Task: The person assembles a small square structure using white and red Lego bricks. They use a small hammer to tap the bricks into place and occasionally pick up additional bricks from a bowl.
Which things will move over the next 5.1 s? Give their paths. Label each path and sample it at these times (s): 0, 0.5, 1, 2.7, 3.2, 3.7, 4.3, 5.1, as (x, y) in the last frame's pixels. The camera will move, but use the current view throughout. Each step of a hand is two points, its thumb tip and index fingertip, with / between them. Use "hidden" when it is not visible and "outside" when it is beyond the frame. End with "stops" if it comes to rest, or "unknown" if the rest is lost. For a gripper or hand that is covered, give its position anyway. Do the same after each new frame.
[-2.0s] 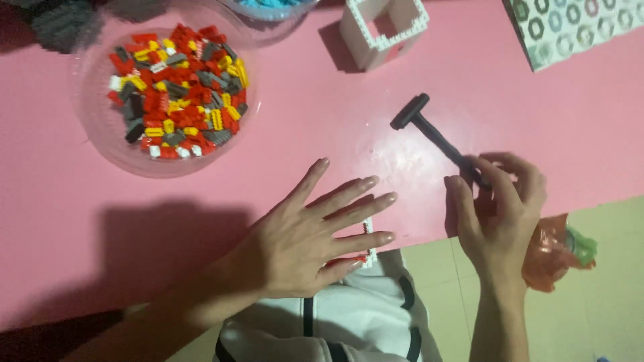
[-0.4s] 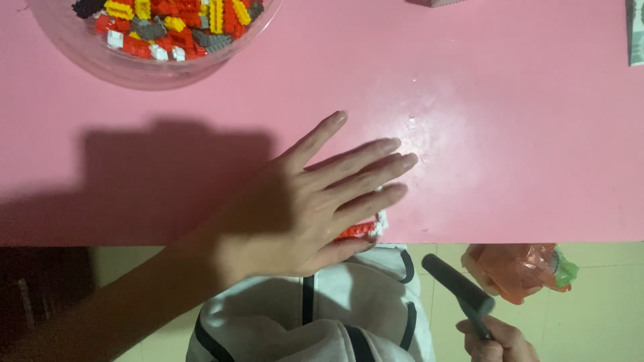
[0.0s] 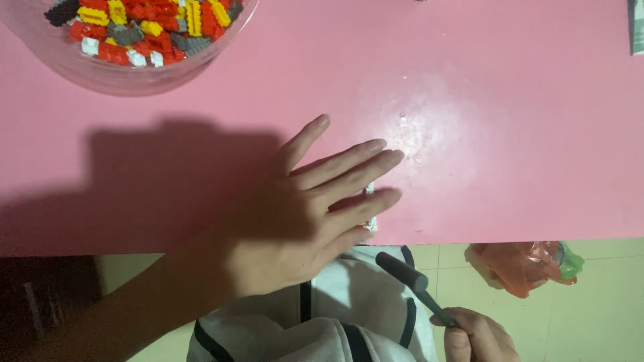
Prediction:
small black hammer: (425, 298) (422, 300) (420, 303) (416, 329) (410, 328) (415, 312) (496, 298) (508, 268)
white and red square brick frame: (357, 209) (355, 215) (356, 220) (363, 217) (355, 223) (360, 217) (359, 219) (345, 207)
left hand: (372, 231)/(399, 195) (387, 220)/(405, 151) (378, 242)/(409, 159) (382, 240)/(417, 168) (379, 244)/(414, 169) (381, 244)/(418, 166) (384, 235)/(416, 169) (355, 204)/(392, 170)
right hand: (461, 324)/(439, 320) (451, 324)/(433, 320) (451, 326)/(431, 323) (441, 346)/(439, 345) (436, 359)/outside (447, 323)/(439, 327) (506, 318)/(486, 324) (532, 284)/(496, 294)

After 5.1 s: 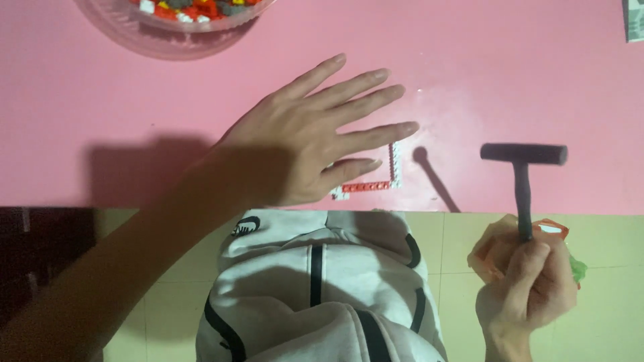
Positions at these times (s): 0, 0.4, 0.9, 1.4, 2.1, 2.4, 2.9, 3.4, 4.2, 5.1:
small black hammer: (523, 201) (451, 240) (413, 258) (405, 288) (397, 273) (416, 309) (494, 241) (466, 139) stops
white and red square brick frame: (366, 166) (365, 182) (350, 188) (347, 186) (344, 186) (345, 189) (347, 188) (334, 124) (330, 125) (325, 99)
left hand: (376, 162)/(411, 130) (378, 178)/(414, 136) (364, 199)/(400, 155) (361, 201)/(402, 156) (359, 202)/(399, 151) (358, 203)/(399, 153) (367, 219)/(399, 144) (349, 144)/(355, 95) (344, 136)/(343, 86) (334, 140)/(304, 72)
right hand: (542, 240)/(507, 257) (486, 274)/(453, 265) (449, 283)/(429, 280) (438, 305)/(424, 296) (439, 316)/(430, 305) (440, 315)/(428, 309) (510, 276)/(489, 288) (333, 244)/(354, 243) (324, 200)/(323, 187) unknown

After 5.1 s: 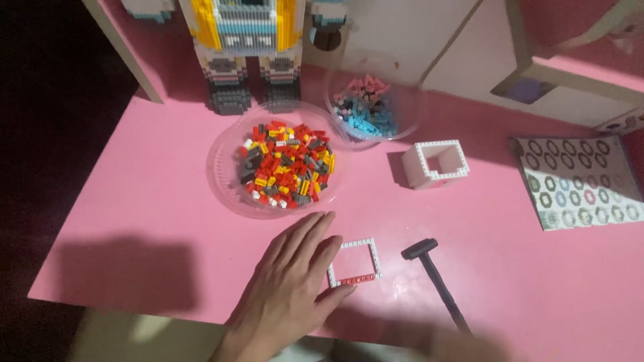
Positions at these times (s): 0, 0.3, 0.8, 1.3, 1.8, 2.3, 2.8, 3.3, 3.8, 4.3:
white and red square brick frame: (354, 262) (355, 263) (361, 251) (364, 253) stops
white brick box with pink door: (436, 164) (436, 164) (435, 164) (460, 221) (468, 225) (446, 215) (428, 188) (443, 189) (425, 192) (434, 196)
left hand: (354, 283)/(339, 240) (357, 280)/(339, 239) (376, 268)/(364, 231) (470, 261)/(453, 168) (449, 245)/(423, 179) (435, 235)/(426, 191) (420, 209)/(416, 167) (420, 218)/(403, 148) (418, 212)/(408, 166) (423, 205)/(429, 185)

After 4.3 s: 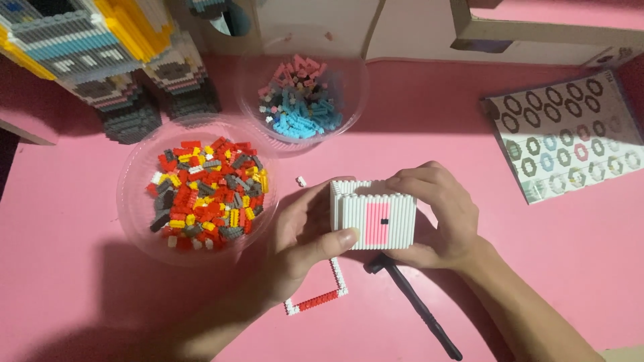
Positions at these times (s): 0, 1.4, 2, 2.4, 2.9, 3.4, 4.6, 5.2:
white and red square brick frame: (313, 285) (313, 285) (311, 280) (309, 277) (309, 305) (347, 304) (334, 306) (335, 306)
white brick box with pink door: (373, 214) (375, 226) (386, 192) (401, 162) stops
left hand: (353, 237)/(370, 197) (374, 267)/(367, 195) (348, 314)/(356, 298) (321, 316)/(301, 270) (347, 339)/(284, 269) (343, 302)/(334, 273) (335, 273)/(353, 278) (336, 271)/(352, 281)
right hand: (382, 244)/(395, 188) (393, 266)/(387, 182) (385, 222)/(405, 171) (403, 188)/(422, 136) (420, 231)/(430, 222) (354, 302)/(361, 280) (362, 289)/(360, 288) (365, 286)/(362, 288)

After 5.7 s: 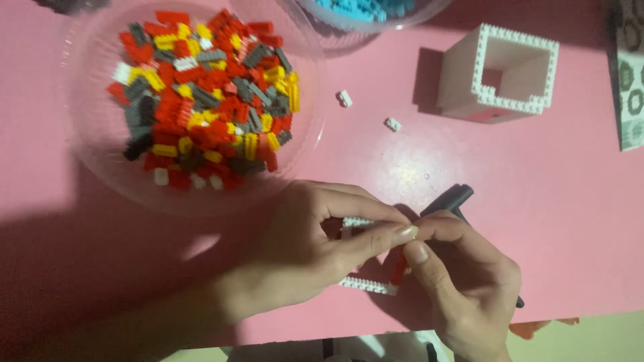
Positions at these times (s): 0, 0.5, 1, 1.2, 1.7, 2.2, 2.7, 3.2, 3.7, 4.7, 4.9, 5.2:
white and red square brick frame: (374, 256) (364, 241) (365, 276) (357, 268) (368, 263) (374, 266) (372, 261) (370, 252) (361, 260) (370, 243) stops
left hand: (407, 232)/(416, 234) (404, 224)/(405, 219) (409, 250)/(381, 240) (404, 240)/(374, 228) (411, 234)/(377, 231) (406, 243)/(388, 228) (409, 240)/(375, 231) (401, 222)/(370, 219) (399, 229)/(369, 223) (400, 222)/(371, 216) stops
right hand: (411, 245)/(405, 241) (399, 244)/(392, 234) (412, 46)/(415, 36) (250, 83)/(237, 67) (128, 82)/(106, 61) (125, 120)/(124, 106) outside outside outside outside outside/(356, 5) outside

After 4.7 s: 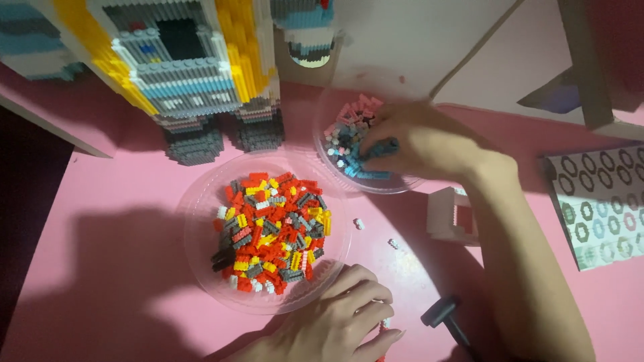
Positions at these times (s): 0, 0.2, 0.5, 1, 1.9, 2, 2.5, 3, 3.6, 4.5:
left hand: (403, 327)/(380, 320) (403, 327)/(380, 320) (404, 328)/(382, 321) (399, 323)/(381, 323) (394, 327)/(383, 324) (392, 328)/(383, 325) (393, 325)/(382, 324) (391, 326)/(382, 327) (391, 328)/(379, 330) (388, 321)/(381, 322)
right hand: (370, 162)/(365, 159) (368, 162)/(368, 163) (400, 154)/(396, 163) (399, 154)/(388, 161) (401, 139)/(413, 154) (376, 151)/(381, 156) (402, 131)/(391, 123) (372, 159)/(355, 133) (385, 174)/(361, 136) (382, 134)/(374, 125)

